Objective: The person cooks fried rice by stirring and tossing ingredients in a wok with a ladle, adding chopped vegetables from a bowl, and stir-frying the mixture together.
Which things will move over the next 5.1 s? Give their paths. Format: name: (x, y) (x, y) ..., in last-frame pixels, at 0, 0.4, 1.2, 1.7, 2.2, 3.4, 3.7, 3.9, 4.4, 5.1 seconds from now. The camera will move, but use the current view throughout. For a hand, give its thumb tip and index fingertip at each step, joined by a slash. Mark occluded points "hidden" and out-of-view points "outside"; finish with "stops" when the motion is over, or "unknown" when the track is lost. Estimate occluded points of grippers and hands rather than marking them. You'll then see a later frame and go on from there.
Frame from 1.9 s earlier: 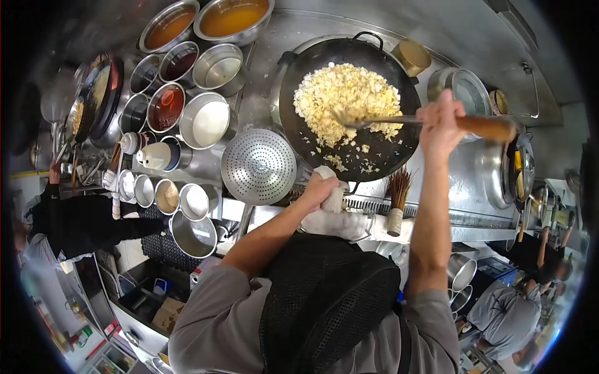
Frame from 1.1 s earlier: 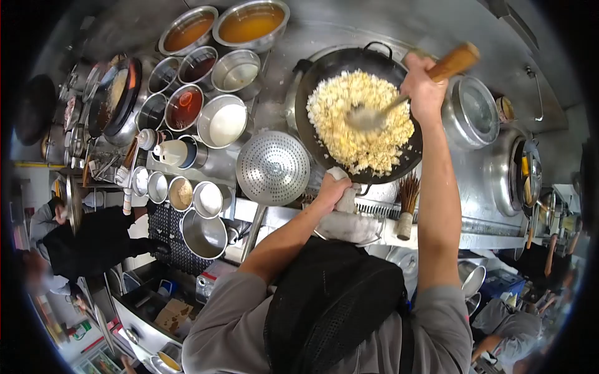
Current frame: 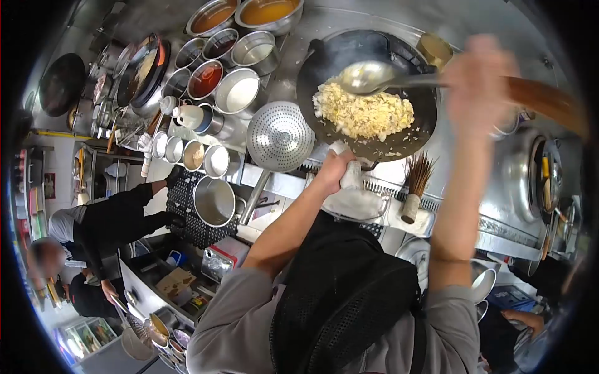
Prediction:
black wok: (367, 99) (367, 88) (366, 86) (369, 87) (365, 88) (374, 92) (369, 89) (369, 85) (366, 84) (368, 90)
steel ladle with wooden handle: (435, 80) (398, 107) (420, 66) (418, 29) (389, 22) (407, 78) (411, 88) (450, 82) (402, 59) (339, 67)
egg fried rice: (363, 111) (356, 75) (341, 60) (335, 57) (353, 83) (368, 82) (358, 69) (358, 70) (346, 68) (331, 70)
right hand: (486, 47)/(481, 75) (416, 94)/(414, 113) (446, 27)/(446, 46) outside/(450, 9) outside/(401, 6) (408, 53)/(410, 67) (411, 69)/(417, 85) (465, 53)/(464, 67) (411, 26)/(419, 43) (312, 61)/(331, 69)

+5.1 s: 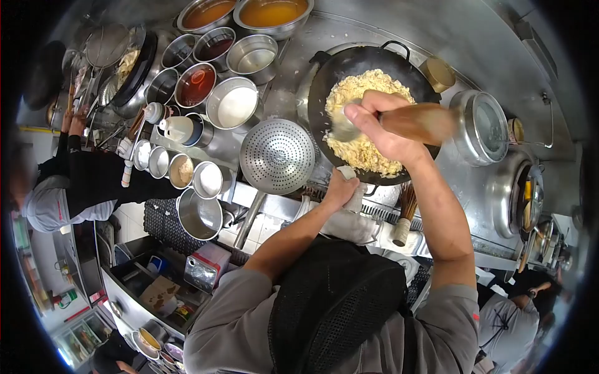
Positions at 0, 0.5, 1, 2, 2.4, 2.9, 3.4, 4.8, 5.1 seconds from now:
black wok: (374, 116) (375, 116) (374, 115) (372, 116) (381, 131) (382, 158) (384, 177) (375, 112) (373, 113)
steel ladle with wooden handle: (379, 122) (436, 140) (428, 131) (428, 85) (418, 131) (458, 221) (484, 228) (449, 119) (429, 98)
small white cloth: (352, 188) (351, 187) (350, 188) (351, 187) (354, 195) (366, 223) (357, 261) (359, 192) (356, 190)
egg fried rice: (369, 122) (379, 114) (377, 101) (373, 128) (390, 164) (402, 182) (417, 171) (375, 91) (364, 96)
left hand: (356, 180)/(347, 168) (353, 181)/(349, 171) (355, 183)/(356, 182) (352, 179)/(351, 170) (361, 188)/(364, 181) (367, 211)/(367, 208) (367, 242)/(363, 229) (363, 187)/(363, 186) (361, 188)/(360, 186)
right hand: (350, 107)/(368, 120) (443, 118)/(440, 134) (461, 119)/(457, 134) (440, 55)/(442, 78) (423, 86)/(425, 106) (465, 201)/(461, 217) (508, 218)/(501, 233) (483, 88)/(482, 107) (439, 70)/(444, 81)

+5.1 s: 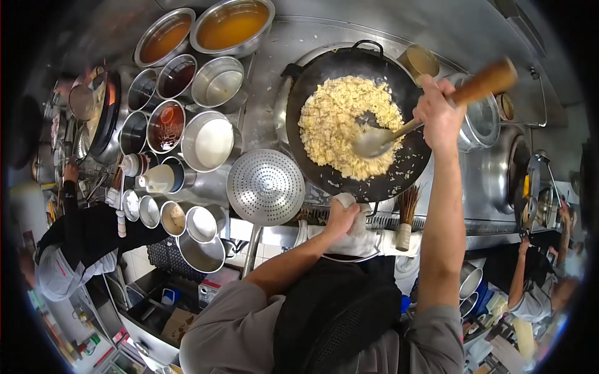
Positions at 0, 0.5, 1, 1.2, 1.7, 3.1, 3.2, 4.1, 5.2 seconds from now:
black wok: (358, 125) (359, 126) (361, 128) (368, 149) (364, 187) (361, 126) (360, 127) (360, 127) (365, 131)
steel ladle with wooden handle: (423, 118) (415, 108) (407, 118) (413, 159) (461, 263) (457, 194) (450, 201) (448, 143) (453, 133)
small white cloth: (352, 211) (349, 210) (348, 210) (353, 224) (355, 272) (356, 210) stops
egg fried rice: (348, 125) (351, 146) (368, 176) (375, 191) (402, 193) (373, 163) (368, 166) (360, 136) (373, 181)
left hand: (356, 208)/(355, 206) (351, 202)/(350, 200) (351, 199)/(348, 192) (359, 206)/(358, 196) (356, 263)/(355, 251) (359, 202)/(349, 190) (360, 204)/(351, 191) (358, 205)/(355, 198) (357, 202)/(347, 190)
right hand: (432, 83)/(439, 97) (400, 50)/(416, 75) (403, 76)/(412, 105) (406, 118)/(413, 138) (463, 251)/(458, 257) (500, 160)/(491, 186) (494, 179)/(485, 202) (479, 116)/(480, 133) (462, 54)/(472, 80)

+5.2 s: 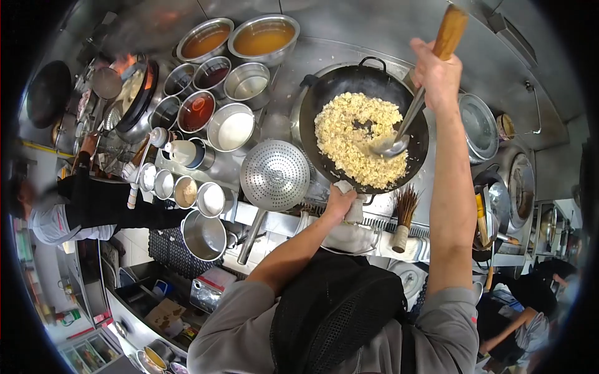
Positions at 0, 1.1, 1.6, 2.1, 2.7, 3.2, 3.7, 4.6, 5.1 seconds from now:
black wok: (365, 129) (377, 192) (373, 144) (365, 132) stops
steel ladle with wooden handle: (418, 99) (456, 262) (491, 166) (408, 158) (447, 118) (423, 83) (393, 98) (370, 128) (407, 162)
small white cloth: (351, 199) (359, 253) (357, 207) (355, 201) stops
egg fried rice: (359, 138) (396, 205) (390, 169) (368, 131) (353, 117) (347, 126) (357, 137) (345, 145) (353, 126)
left hand: (355, 191)/(347, 181) (362, 241)/(362, 236) (361, 200)/(361, 193) (357, 194)/(355, 183) (357, 194)/(359, 192) (352, 194)/(352, 193) (355, 192)/(345, 187) (351, 189)/(343, 184) (351, 189)/(349, 187)
right hand: (415, 42)/(425, 58) (479, 249)/(472, 261) (561, 159)/(546, 175) (424, 149)/(426, 161) (486, 84)/(487, 105) (453, 45)/(456, 63) (399, 67)/(407, 80) (343, 120)/(368, 131) (432, 143)/(435, 163)

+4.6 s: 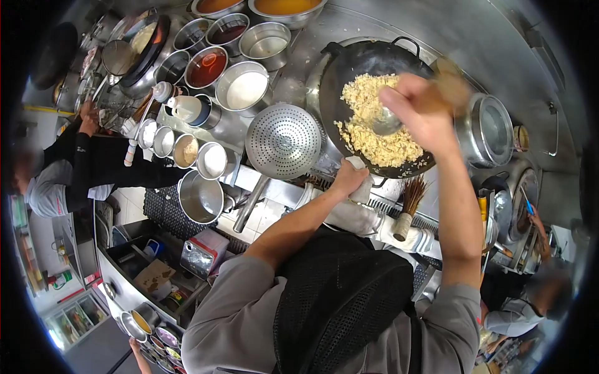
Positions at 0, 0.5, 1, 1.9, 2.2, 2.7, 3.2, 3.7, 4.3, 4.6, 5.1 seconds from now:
black wok: (384, 109) (384, 108) (383, 105) (382, 108) (380, 107) (381, 108) (391, 120) (390, 155) (383, 169) (391, 121) (384, 112)
steel ladle with wooden handle: (407, 108) (434, 152) (445, 113) (431, 91) (425, 81) (428, 91) (449, 124) (467, 224) (497, 223) (488, 154) (448, 145)
small white cloth: (360, 179) (363, 180) (361, 179) (358, 179) (358, 179) (357, 179) (361, 185) (368, 218) (353, 251) (370, 189) (366, 185)
egg fried rice: (377, 121) (382, 102) (380, 90) (380, 106) (383, 108) (389, 115) (399, 142) (401, 185) (428, 156) (402, 142) (393, 110)
left hand: (363, 168)/(354, 160) (363, 167)/(361, 165) (368, 174)/(368, 171) (360, 172)/(358, 167) (364, 172)/(355, 164) (361, 170)/(359, 164) (368, 177)/(368, 173) (373, 206)/(372, 199) (362, 237)/(363, 221) (374, 176)/(375, 172) (371, 178)/(364, 169)
right hand: (380, 93)/(404, 111) (464, 139)/(462, 160) (480, 99)/(480, 120) (431, 42)/(439, 58) (432, 41)/(440, 55) (430, 47)/(442, 62) (461, 82)/(468, 103) (498, 193)/(491, 217) (527, 205)/(519, 218) (499, 142)/(490, 159) (471, 126)/(472, 142)

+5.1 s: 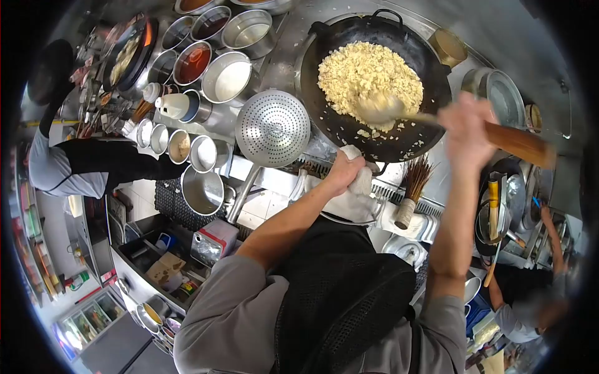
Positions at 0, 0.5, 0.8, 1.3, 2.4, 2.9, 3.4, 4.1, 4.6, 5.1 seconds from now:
black wok: (374, 90) (373, 84) (373, 84) (374, 87) (368, 136) (379, 166) (382, 101) (377, 87) stops
steel ladle with wooden handle: (440, 122) (448, 95) (459, 53) (447, 35) (446, 209) (454, 273) (528, 172) (400, 157) (390, 153) (448, 171)
small white cloth: (359, 169) (359, 168) (357, 168) (357, 166) (349, 222) (350, 251) (363, 175) (282, 192) (282, 184) (281, 182)
egg fried rice: (370, 84) (368, 73) (353, 68) (362, 87) (376, 121) (395, 125) (391, 106) (363, 94) (356, 94) (365, 102)
left hand: (364, 162)/(358, 153) (362, 162)/(364, 152) (360, 161)/(358, 152) (359, 157)/(352, 151) (350, 213)/(350, 205) (357, 232)/(359, 219) (367, 165)/(367, 156) (285, 191)/(278, 174) (279, 190)/(276, 172) (276, 191)/(256, 176)
right hand: (468, 98)/(470, 117) (491, 86)/(489, 94) (503, 5)/(504, 24) outside/(477, 19) (451, 190)/(452, 204) (440, 269)/(446, 279) unknown

